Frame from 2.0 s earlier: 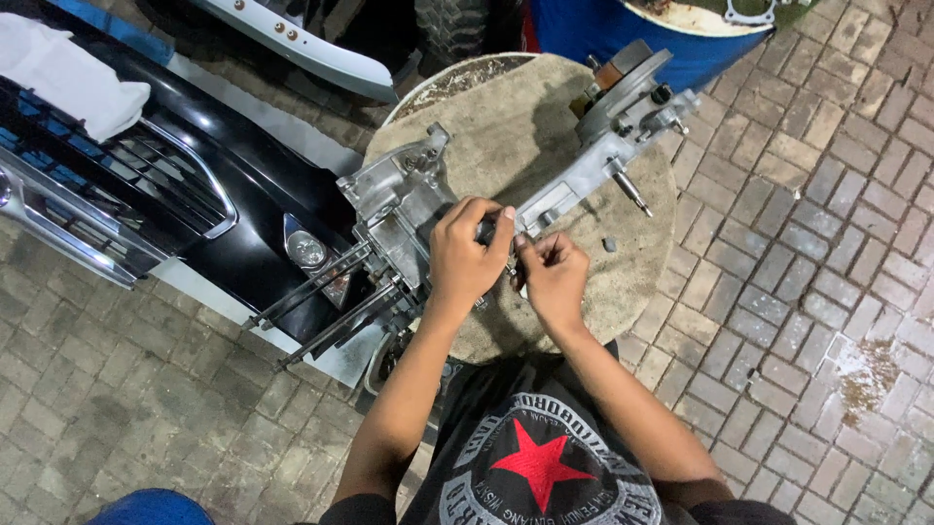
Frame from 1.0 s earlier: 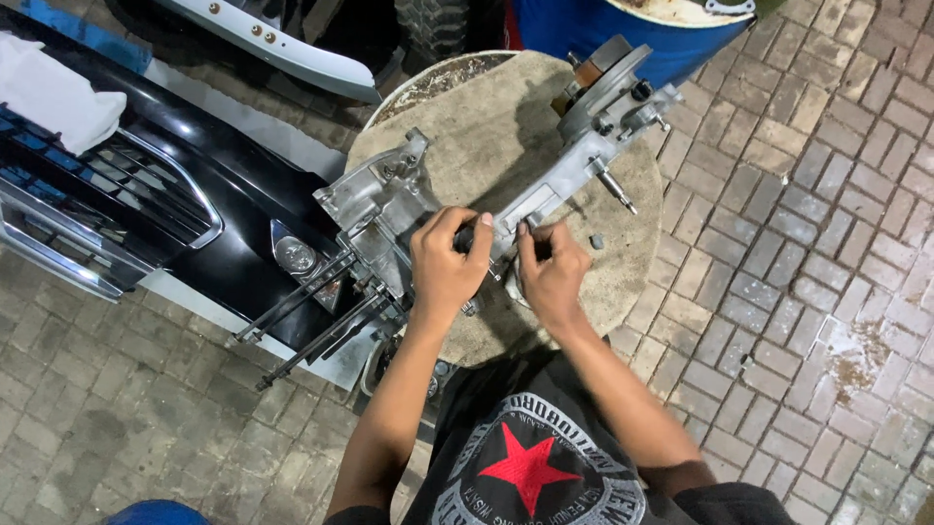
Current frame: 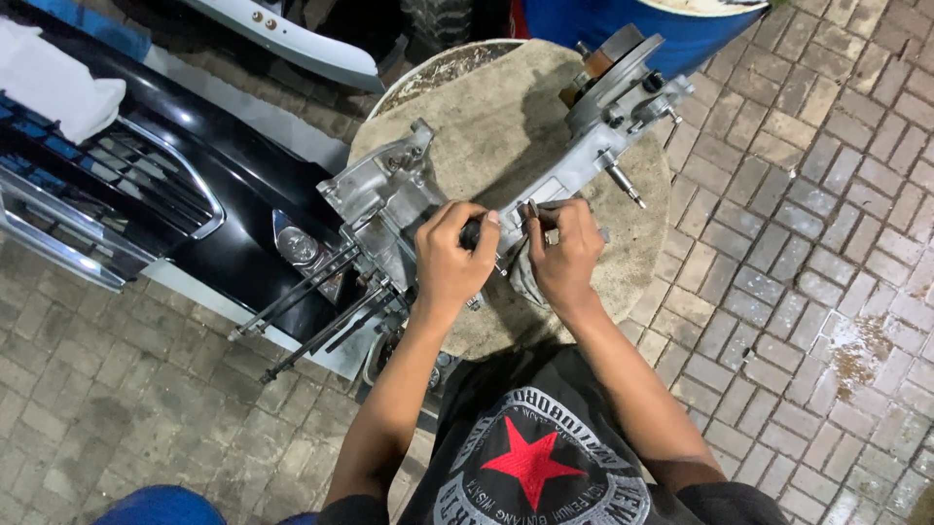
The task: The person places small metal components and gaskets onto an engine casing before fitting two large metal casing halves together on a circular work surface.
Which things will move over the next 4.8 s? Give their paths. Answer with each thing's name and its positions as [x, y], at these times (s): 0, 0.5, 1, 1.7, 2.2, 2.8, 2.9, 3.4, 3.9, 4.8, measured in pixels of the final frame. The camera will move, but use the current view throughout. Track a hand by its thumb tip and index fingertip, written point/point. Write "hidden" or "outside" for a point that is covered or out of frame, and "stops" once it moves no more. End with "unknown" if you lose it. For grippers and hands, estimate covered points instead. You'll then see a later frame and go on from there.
small grey piece of sandpaper: [533, 210] [537, 215] [556, 207] [532, 216] [534, 218] [509, 249] [521, 235] [528, 223] [501, 248] [521, 223]
right hand: [535, 211]/[544, 220] [531, 216]/[546, 230] [559, 204]/[564, 212] [532, 221]/[539, 224] [535, 219]/[559, 217] [504, 246]/[508, 277] [523, 231]/[526, 262] [529, 221]/[531, 250] [499, 240]/[512, 273] [522, 218]/[539, 260]

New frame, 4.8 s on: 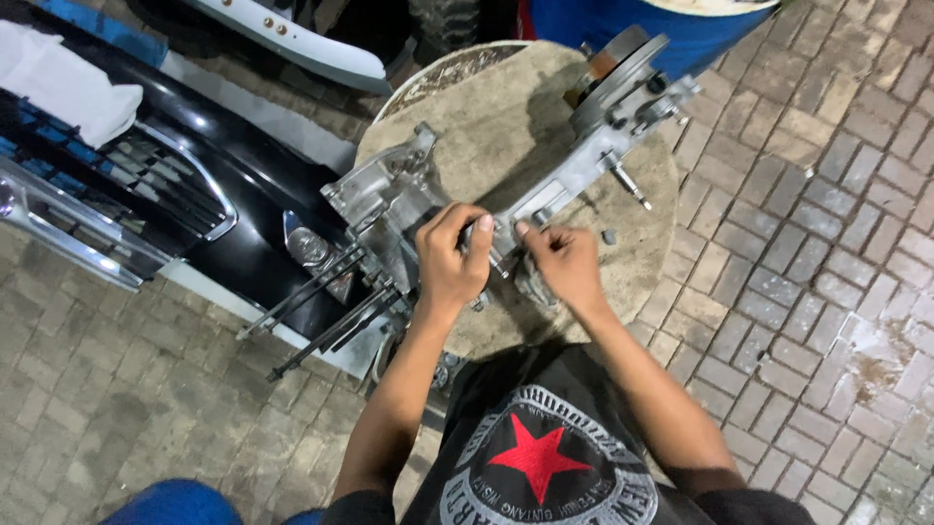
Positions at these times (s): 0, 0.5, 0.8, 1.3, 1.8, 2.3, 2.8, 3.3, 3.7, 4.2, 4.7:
small grey piece of sandpaper: [521, 225] [516, 224] [507, 221] [524, 198] [510, 207] [518, 219] [511, 205] [507, 222] [511, 224] [514, 220] [510, 208]
left hand: [485, 210]/[493, 228] [481, 208]/[489, 225] [479, 208]/[487, 225] [482, 208]/[489, 226] [483, 208]/[488, 226] [482, 207]/[487, 225] [486, 208]/[488, 225] [489, 217]/[494, 200] [498, 224]/[502, 223] [487, 214]/[492, 214] [491, 214]/[491, 214]
right hand: [522, 219]/[539, 261] [517, 231]/[576, 178] [507, 221]/[531, 183] [524, 191]/[530, 192] [502, 209]/[519, 209] [513, 221]/[523, 228] [511, 209]/[527, 210] [505, 222]/[518, 222] [512, 224]/[513, 223] [510, 228]/[523, 227] [507, 207]/[526, 209]

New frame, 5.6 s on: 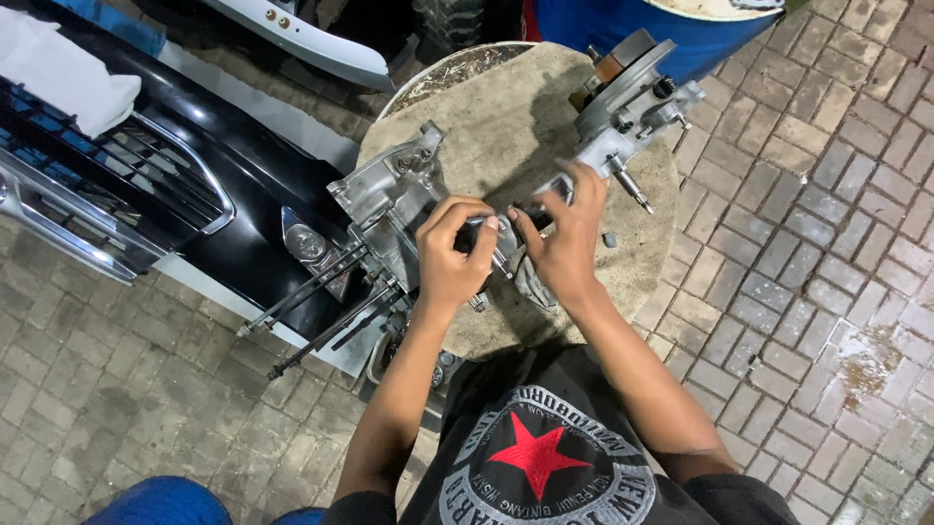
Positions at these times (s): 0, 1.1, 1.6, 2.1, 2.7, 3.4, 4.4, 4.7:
small grey piece of sandpaper: [518, 210] [510, 226] [515, 230] [508, 217] [514, 229] [504, 206] [535, 218] [522, 227]
right hand: [511, 208]/[528, 208] [529, 285]/[507, 229] [532, 295]/[514, 238] [535, 280]/[504, 219] [548, 292]/[508, 228] [535, 267]/[503, 211] [550, 269]/[532, 215] [530, 282]/[518, 224]

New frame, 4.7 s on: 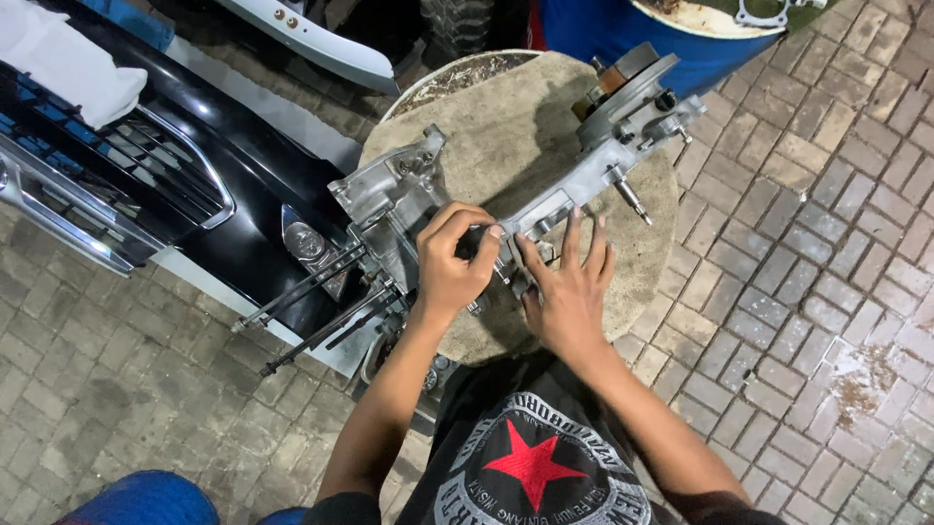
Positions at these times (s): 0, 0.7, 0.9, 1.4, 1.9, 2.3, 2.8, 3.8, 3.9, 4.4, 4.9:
small grey piece of sandpaper: [520, 236] [511, 237] [510, 229] [508, 231] [502, 248] [509, 250] [515, 238] [543, 275] [545, 279] [539, 267] [530, 253]
left hand: [490, 219]/[496, 226] [487, 220]/[493, 228] [491, 221]/[496, 227] [488, 223]/[494, 228] [486, 223]/[494, 232] [484, 222]/[492, 231] [486, 221]/[494, 230] [481, 222]/[490, 233] [481, 222]/[491, 234] [518, 253]/[512, 247] [517, 264]/[528, 256]
right hand: [526, 290]/[515, 233] [521, 294]/[508, 239] [516, 281]/[503, 226] [513, 287]/[503, 234] [508, 309]/[501, 249] [515, 313]/[509, 251] [519, 291]/[516, 237] [549, 283]/[552, 276] [552, 281]/[552, 281] [540, 278]/[542, 272] [522, 259]/[521, 270]

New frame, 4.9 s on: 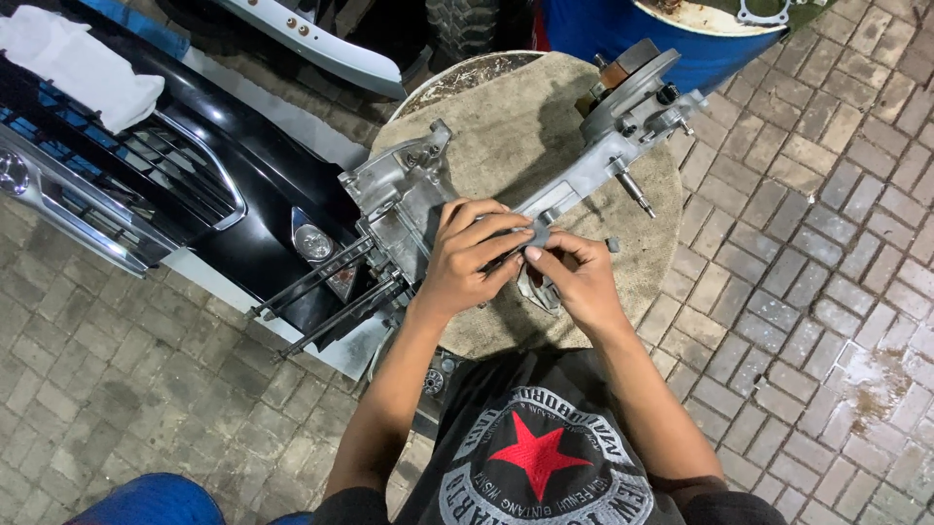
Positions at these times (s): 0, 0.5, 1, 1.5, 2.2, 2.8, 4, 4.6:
small grey piece of sandpaper: [536, 236] [530, 236] [527, 239] [524, 239] [517, 247] stops
left hand: [523, 247]/[533, 238] [525, 245]/[522, 245] [522, 242]/[515, 243] [512, 238]/[516, 235] [507, 244]/[518, 246] [508, 234]/[517, 228] [509, 244]/[516, 237] [506, 242]/[515, 239]
right hand: [527, 243]/[527, 255] [536, 238]/[534, 230] [529, 238]/[528, 227] [525, 244]/[523, 236] [518, 250]/[519, 233] [519, 238]/[513, 241] [515, 247]/[513, 253] [514, 241]/[515, 246]

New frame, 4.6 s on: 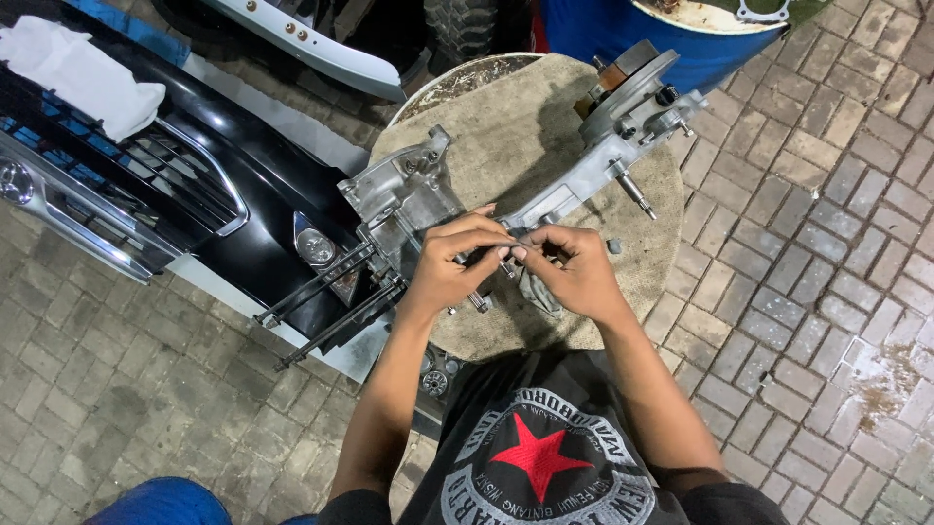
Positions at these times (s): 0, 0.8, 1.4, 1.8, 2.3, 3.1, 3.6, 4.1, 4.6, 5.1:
small grey piece of sandpaper: [515, 245] [529, 221] [532, 220] [525, 219] [523, 213] [525, 218] [516, 212] [526, 219] [535, 230] [527, 219]
left hand: [505, 246]/[514, 243] [496, 235]/[503, 215] [491, 230]/[496, 211] [483, 229]/[493, 210] [484, 236]/[499, 211] [477, 235]/[493, 211] [475, 238]/[490, 216] stops
right hand: [513, 245]/[514, 250] [528, 234]/[534, 232] [530, 232]/[537, 230] [525, 229]/[533, 224] [521, 224]/[527, 223] [521, 230]/[530, 228] [512, 216]/[523, 214] [523, 230]/[533, 227] [535, 247]/[542, 241] [521, 225]/[532, 221]

